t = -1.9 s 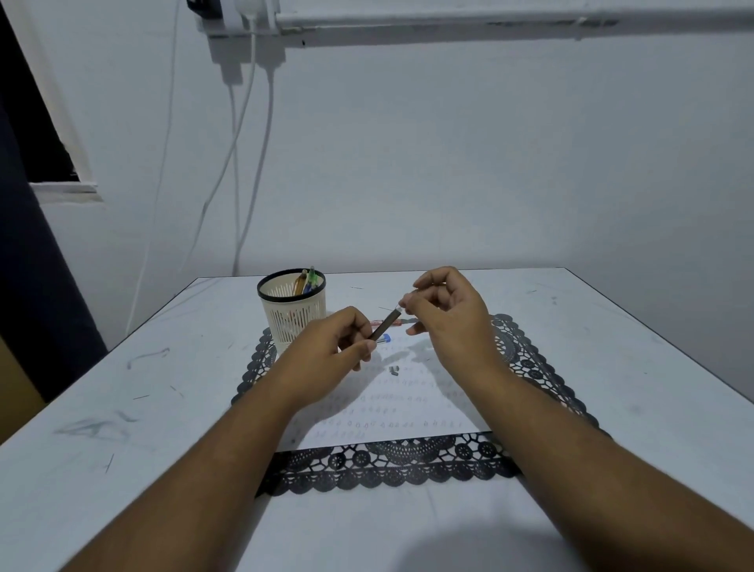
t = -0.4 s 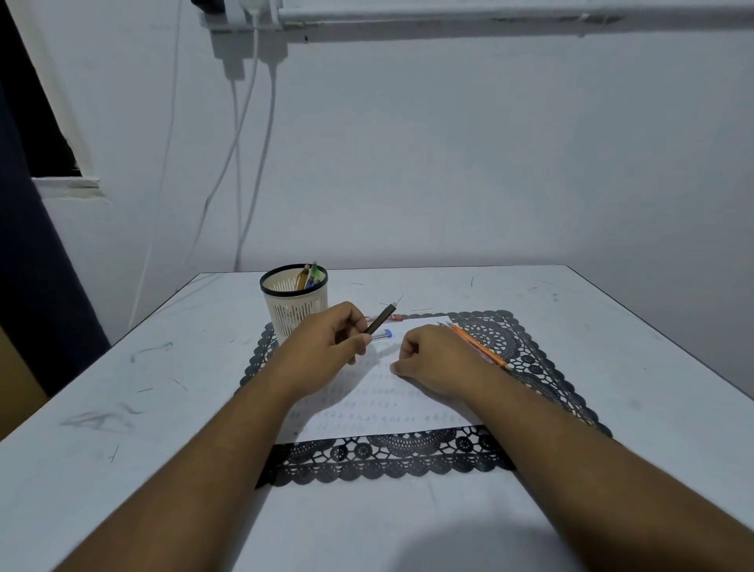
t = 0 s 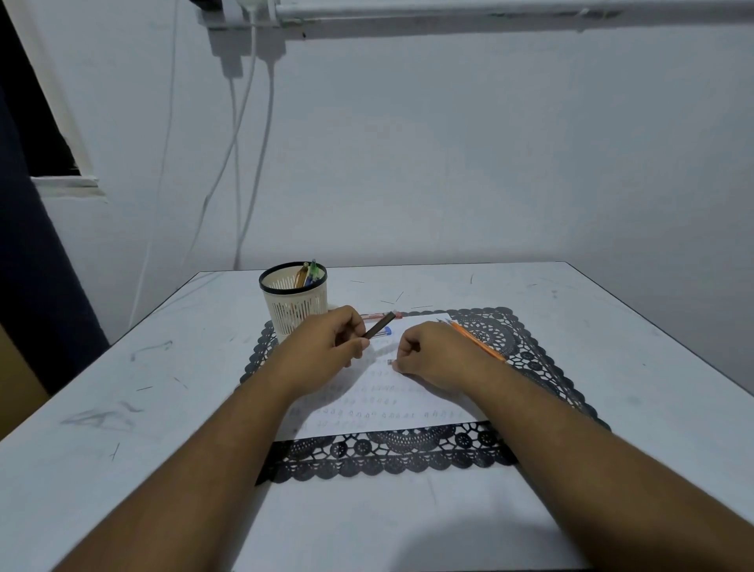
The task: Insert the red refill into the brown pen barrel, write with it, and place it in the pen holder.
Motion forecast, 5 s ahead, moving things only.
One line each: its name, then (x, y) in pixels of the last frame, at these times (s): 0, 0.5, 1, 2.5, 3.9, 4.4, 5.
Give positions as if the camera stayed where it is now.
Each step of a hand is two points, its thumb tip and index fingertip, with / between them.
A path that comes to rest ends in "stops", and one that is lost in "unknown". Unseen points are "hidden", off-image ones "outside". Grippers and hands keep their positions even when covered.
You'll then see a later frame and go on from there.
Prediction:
brown pen: (376, 328) (375, 333) (376, 326) (373, 322) (377, 326) (401, 297) (417, 310)
small metal pen tip: (391, 362) (391, 362) (391, 362) (391, 362) (397, 315) hidden hidden
left hand: (366, 340)/(365, 341) (364, 344)/(363, 344) (366, 337)/(366, 338) (363, 331)/(361, 330) (365, 334)/(365, 332) (378, 338)/(383, 331) (386, 349)/(387, 347)
right hand: (395, 363)/(403, 367) (405, 326)/(398, 324) (398, 307)/(400, 307) (399, 309)/(395, 314) (398, 307)/(395, 315) (411, 280)/(394, 279) (437, 270)/(432, 303)

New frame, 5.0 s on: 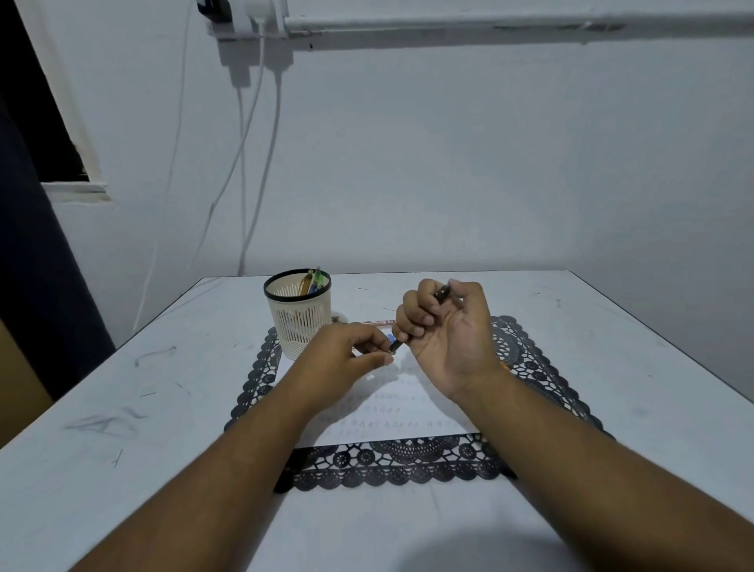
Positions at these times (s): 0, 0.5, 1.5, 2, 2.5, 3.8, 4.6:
brown pen: (422, 318) (424, 313) (428, 313) (428, 311) (427, 311) (429, 311) (440, 305)
right hand: (443, 280)/(437, 312) (453, 275)/(444, 309) (462, 276)/(457, 307) (458, 273)/(455, 305) (458, 272)/(453, 305) (462, 274)/(458, 304) (477, 276)/(471, 303)

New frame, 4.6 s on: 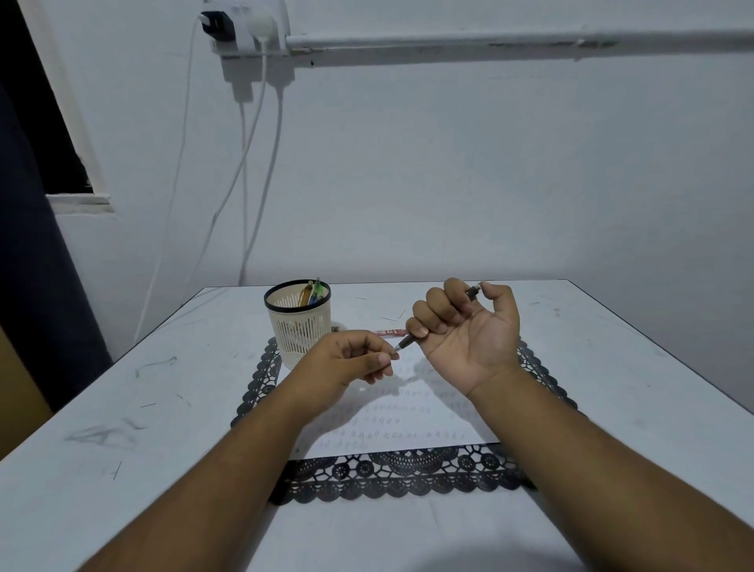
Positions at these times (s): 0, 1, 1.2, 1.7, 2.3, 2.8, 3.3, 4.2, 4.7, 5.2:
brown pen: (438, 316) (422, 309) (425, 311) (376, 370) (350, 391) (354, 389) (353, 354) (316, 362) stops
left hand: (386, 356)/(394, 358) (366, 334)/(368, 347) (340, 337)/(335, 355) (290, 368)/(289, 390) (288, 384)/(287, 388) (290, 379)/(291, 383) (280, 369)/(275, 384) (287, 380)/(262, 388) (286, 380)/(265, 387) (285, 380)/(268, 386)
right hand: (474, 287)/(469, 313) (415, 294)/(401, 310) (408, 303)/(401, 313) (337, 405)/(336, 396) (325, 430)/(321, 425) (328, 426)/(328, 421) (322, 385)/(318, 380) (292, 390)/(291, 387) stops

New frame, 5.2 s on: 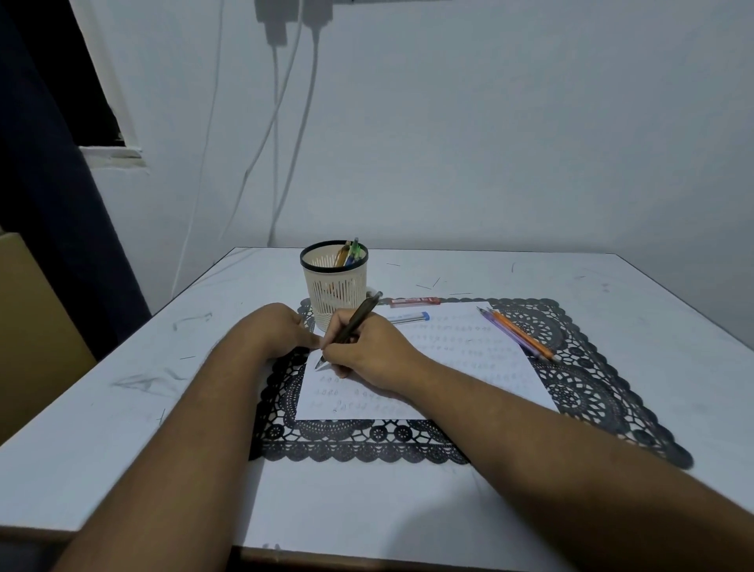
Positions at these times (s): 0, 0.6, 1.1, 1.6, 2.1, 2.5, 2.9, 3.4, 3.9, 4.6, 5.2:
right hand: (327, 355)/(327, 351) (325, 358)/(324, 353) (327, 356)/(328, 351) (336, 350)/(338, 347) (335, 349)/(339, 347) (336, 349)/(339, 348) (332, 345)/(328, 336) (331, 344)/(331, 341) (333, 341)/(332, 341) (338, 339)/(339, 342) (341, 339)/(343, 340)

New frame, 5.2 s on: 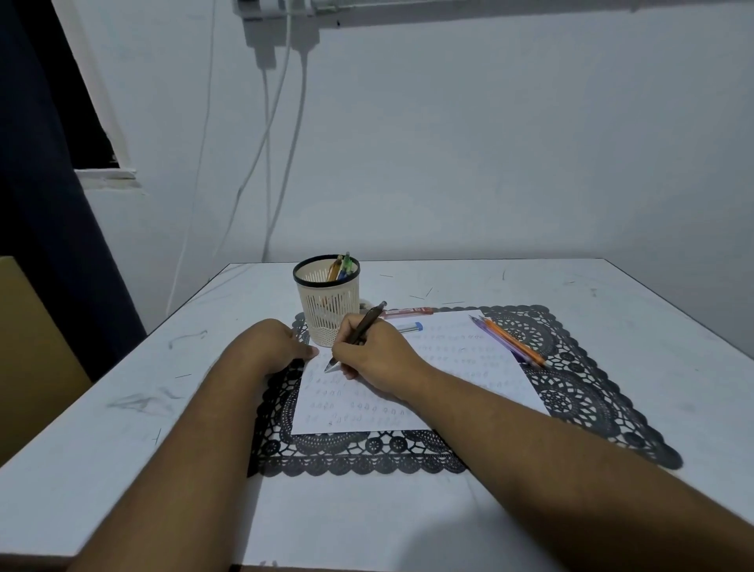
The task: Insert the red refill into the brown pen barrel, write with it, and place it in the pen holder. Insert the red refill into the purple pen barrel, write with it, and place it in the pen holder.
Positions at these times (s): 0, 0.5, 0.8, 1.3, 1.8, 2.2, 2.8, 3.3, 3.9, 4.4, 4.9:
brown pen: (357, 335) (358, 335) (370, 322) (397, 306) (422, 281) (512, 192) (335, 250) (332, 267) stops
purple pen barrel: (502, 341) (502, 341) (502, 341) (502, 341) (502, 341) (502, 341) (502, 341) (502, 341) (502, 341) (511, 344) (441, 341)
left hand: (316, 353)/(294, 360) (316, 354)/(295, 363) (316, 354)/(295, 360) (326, 316)/(281, 265) (346, 316)/(303, 262) (342, 315)/(302, 264) (343, 316)/(305, 266) (344, 314)/(298, 260) (411, 351)/(395, 366) (412, 355)/(389, 373) (410, 318)/(414, 325)
right hand: (336, 352)/(338, 353) (337, 350)/(340, 353) (343, 337)/(345, 334) (372, 321)/(380, 314) (425, 272)/(421, 276) (544, 185)/(542, 168) (344, 213)/(335, 199) (351, 235)/(344, 226) (420, 357)/(432, 366) (522, 340)/(523, 341) (453, 342)/(457, 345)

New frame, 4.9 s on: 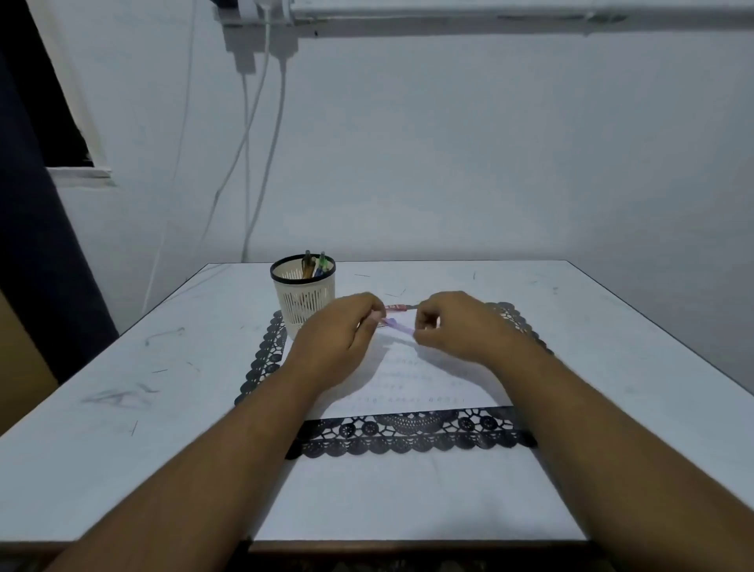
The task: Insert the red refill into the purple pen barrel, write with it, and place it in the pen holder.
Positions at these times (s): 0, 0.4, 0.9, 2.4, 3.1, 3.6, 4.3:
purple pen barrel: (404, 329) (386, 354) (382, 353) (363, 348) (369, 357) stops
clear refill tube with blue cap: (373, 323) (373, 323) (373, 323) (373, 323) (371, 323) (375, 312) (374, 303)
left hand: (378, 311)/(382, 318) (373, 353)/(376, 342) (369, 350)/(372, 345) (355, 345)/(361, 346) (358, 357)/(361, 351) (361, 346)/(364, 336) (360, 313)/(364, 299)
right hand: (419, 334)/(423, 337) (394, 352)/(390, 341) (397, 353)/(400, 354) (406, 370)/(405, 359) (380, 313)/(378, 313) (393, 314)/(397, 313) (392, 303)/(388, 300)

